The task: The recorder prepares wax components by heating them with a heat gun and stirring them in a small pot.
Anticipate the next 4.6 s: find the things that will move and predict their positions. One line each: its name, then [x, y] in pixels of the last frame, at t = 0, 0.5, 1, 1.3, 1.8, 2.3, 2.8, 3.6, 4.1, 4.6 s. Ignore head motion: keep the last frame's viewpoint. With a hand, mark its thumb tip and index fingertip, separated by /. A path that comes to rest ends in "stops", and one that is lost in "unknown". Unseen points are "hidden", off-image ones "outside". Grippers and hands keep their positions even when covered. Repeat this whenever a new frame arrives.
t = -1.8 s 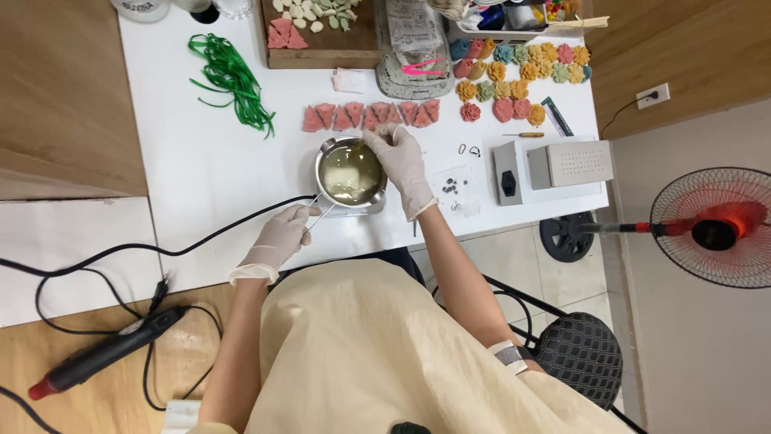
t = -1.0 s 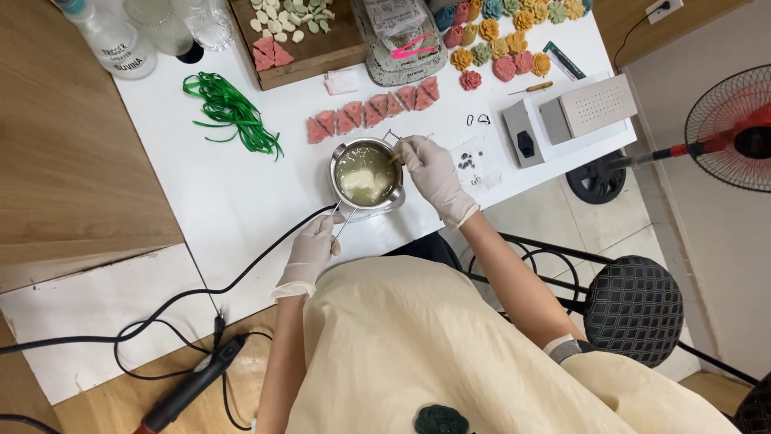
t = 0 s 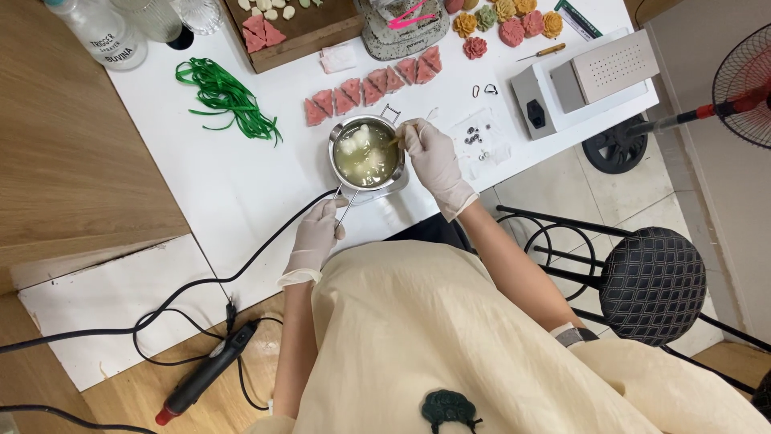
wooden-handled stirring spoon: [393, 142] [392, 140] [393, 148] [378, 147] [376, 149] [379, 147] [379, 151] [380, 153] [384, 155] [388, 168]
left hand: [333, 203]/[349, 204] [334, 203]/[350, 205] [335, 204]/[351, 206] [335, 204]/[351, 204] [336, 205]/[352, 205] [336, 204]/[352, 205] [337, 203]/[353, 204] [337, 203]/[353, 204] [334, 207]/[325, 201] [357, 223]/[364, 218]
right hand: [404, 130]/[399, 135] [412, 122]/[402, 129] [417, 126]/[408, 134] [397, 152]/[392, 147] [398, 134]/[389, 140] [408, 131]/[397, 135] [403, 138]/[393, 141] [403, 139]/[393, 143] [403, 146]/[396, 149] [441, 169]/[449, 168]

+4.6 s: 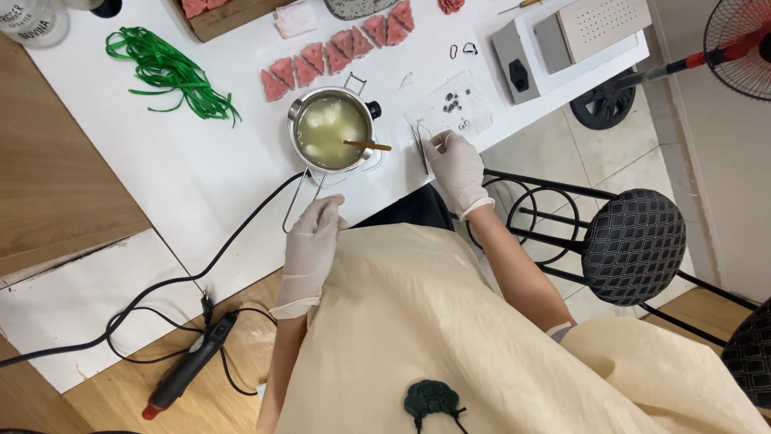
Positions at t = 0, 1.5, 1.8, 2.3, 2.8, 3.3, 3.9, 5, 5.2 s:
curved metal tweezers: [420, 148] [332, 120] [332, 120] [340, 114] [350, 110] [345, 114] [352, 121] [350, 113] [356, 109]
short wax-coated wick: hidden hidden hidden [332, 121] [333, 117] [333, 112] [342, 122] [343, 112] [348, 108]
left hand: [335, 206]/[343, 200] [281, 195]/[292, 187] [281, 196]/[293, 188] [282, 196]/[293, 187] [277, 200]/[289, 190] [273, 202]/[284, 192] stops
right hand: [425, 142]/[434, 141] [343, 120]/[350, 108] [342, 121]/[345, 110] [354, 122]/[355, 108] [368, 110]/[365, 102] [377, 107]/[371, 100] [387, 112]/[380, 105] [384, 105]/[380, 98] [389, 100]/[385, 94]

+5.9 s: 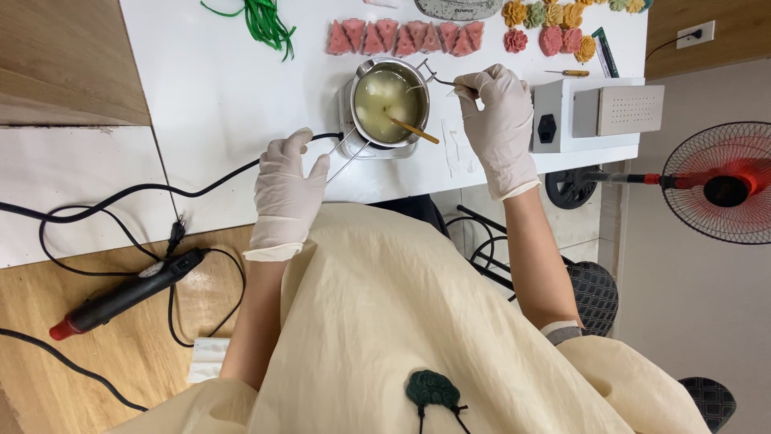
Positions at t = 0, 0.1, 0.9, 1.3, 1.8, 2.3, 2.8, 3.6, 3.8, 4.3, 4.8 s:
left hand: [324, 160]/[307, 134] [329, 163]/[309, 135] [334, 179]/[326, 140] [332, 177]/[327, 142] [330, 172]/[326, 137] [318, 162]/[319, 123] [307, 149]/[315, 113] [302, 141]/[317, 109] [304, 143]/[317, 109] [321, 166]/[319, 137] [337, 177]/[333, 173]
right hand: [460, 93]/[462, 85] [460, 92]/[463, 85] [459, 89]/[461, 82] [460, 90]/[462, 83] [459, 90]/[460, 81] [460, 87]/[463, 80] [458, 87]/[459, 79] [454, 79]/[457, 72] [453, 79]/[453, 73] [462, 101]/[462, 92] [465, 101]/[467, 93]

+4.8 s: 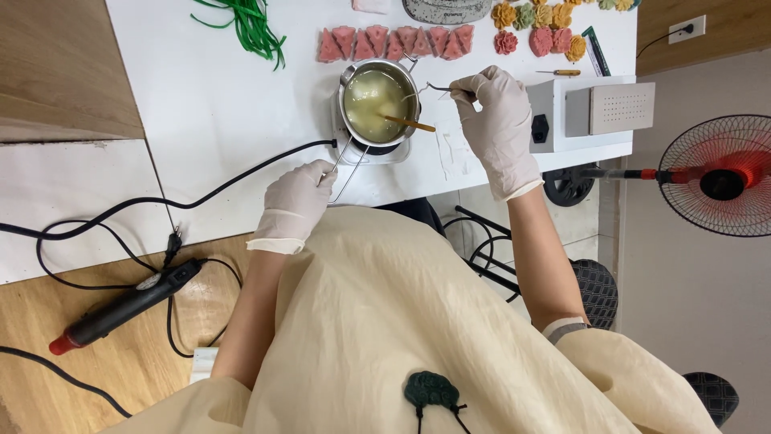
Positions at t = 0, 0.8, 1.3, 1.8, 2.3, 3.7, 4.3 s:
small steel melting pot: [379, 104] [376, 103] [378, 100] [373, 96] [372, 92] [365, 97] [368, 102]
curved metal tweezers: [447, 89] [443, 88] [445, 91] [518, 134] [503, 155] [474, 129] [476, 133]
short wax-coated wick: [413, 94] [409, 94] [414, 95] [488, 136] [475, 154] hidden hidden
right hand: [456, 95]/[457, 87] [451, 94]/[453, 86] [454, 98]/[455, 89] [518, 141]/[521, 135] [501, 161]/[504, 157] [472, 135]/[470, 137] [468, 138]/[470, 138]

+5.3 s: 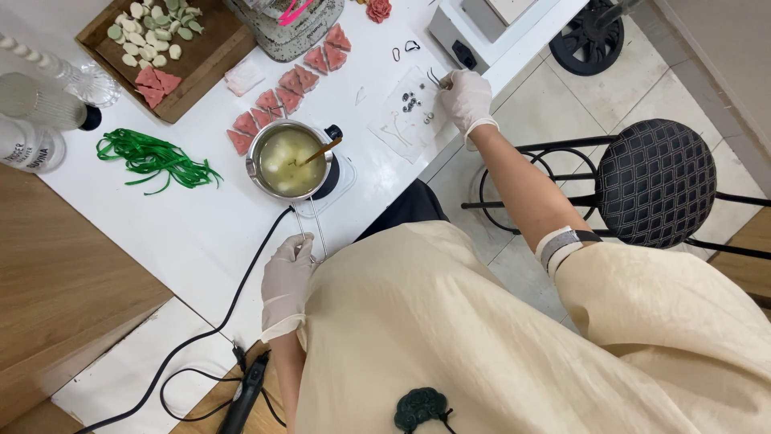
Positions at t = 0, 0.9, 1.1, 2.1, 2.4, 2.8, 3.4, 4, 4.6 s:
wooden-handled stirring spoon: [322, 151] [322, 151] [322, 151] [306, 157] [302, 144] [293, 143] [302, 154] [300, 149] [307, 155]
left hand: [310, 242]/[310, 238] [312, 242]/[311, 239] [311, 236]/[309, 229] [297, 216]/[323, 205] [291, 212]/[316, 204] [285, 212]/[313, 208] [285, 216]/[314, 218] stops
right hand: [444, 93]/[443, 87] [438, 88]/[441, 79] [407, 119]/[410, 102] [309, 133]/[309, 141] [308, 125]/[306, 134] [299, 124]/[302, 134] [305, 127]/[307, 134] stops

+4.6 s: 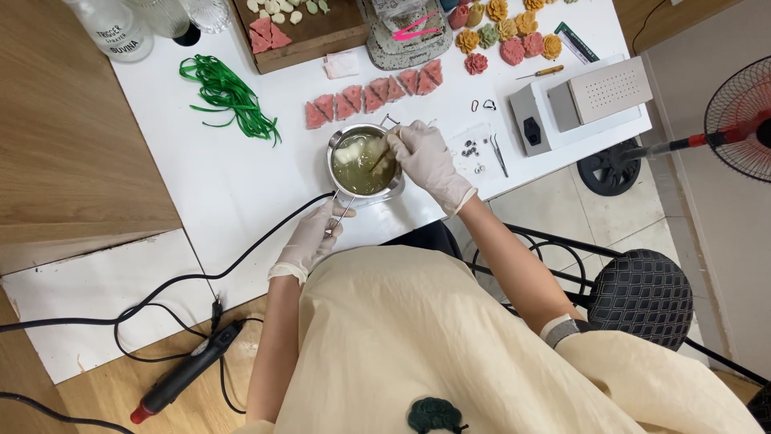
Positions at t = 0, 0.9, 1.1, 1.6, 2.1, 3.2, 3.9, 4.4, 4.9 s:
wooden-handled stirring spoon: [381, 158] [384, 161] [379, 160] [383, 162] [382, 165] [393, 155] [398, 157] [392, 162] [390, 165]
right hand: [388, 139]/[386, 144] [394, 144]/[387, 149] [394, 143]/[387, 149] [392, 145]/[387, 151] [393, 153]/[390, 154] [402, 147]/[394, 150] [412, 145]/[402, 151] [407, 152]/[398, 160] [396, 166]/[394, 161]

